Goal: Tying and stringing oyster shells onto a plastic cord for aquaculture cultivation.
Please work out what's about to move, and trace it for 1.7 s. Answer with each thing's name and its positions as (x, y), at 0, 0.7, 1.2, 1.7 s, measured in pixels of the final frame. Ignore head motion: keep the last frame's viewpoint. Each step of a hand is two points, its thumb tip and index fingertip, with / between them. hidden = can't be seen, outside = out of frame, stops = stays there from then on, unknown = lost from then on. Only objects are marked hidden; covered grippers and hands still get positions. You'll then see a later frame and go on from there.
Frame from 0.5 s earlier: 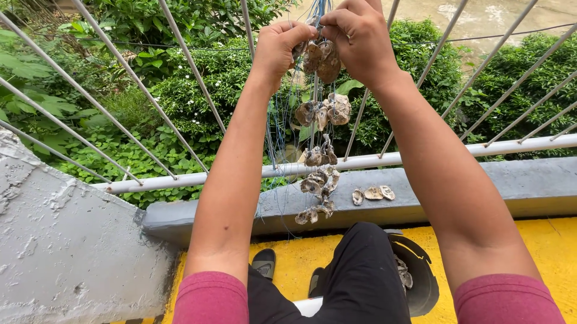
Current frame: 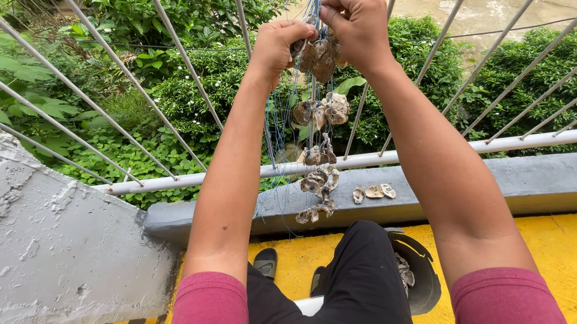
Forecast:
brown oyster shell: hidden (335, 31) (335, 35) (345, 37)
right hand: (322, 10)/(320, 7) outside/(329, 12) outside/(339, 9) outside/(348, 7)

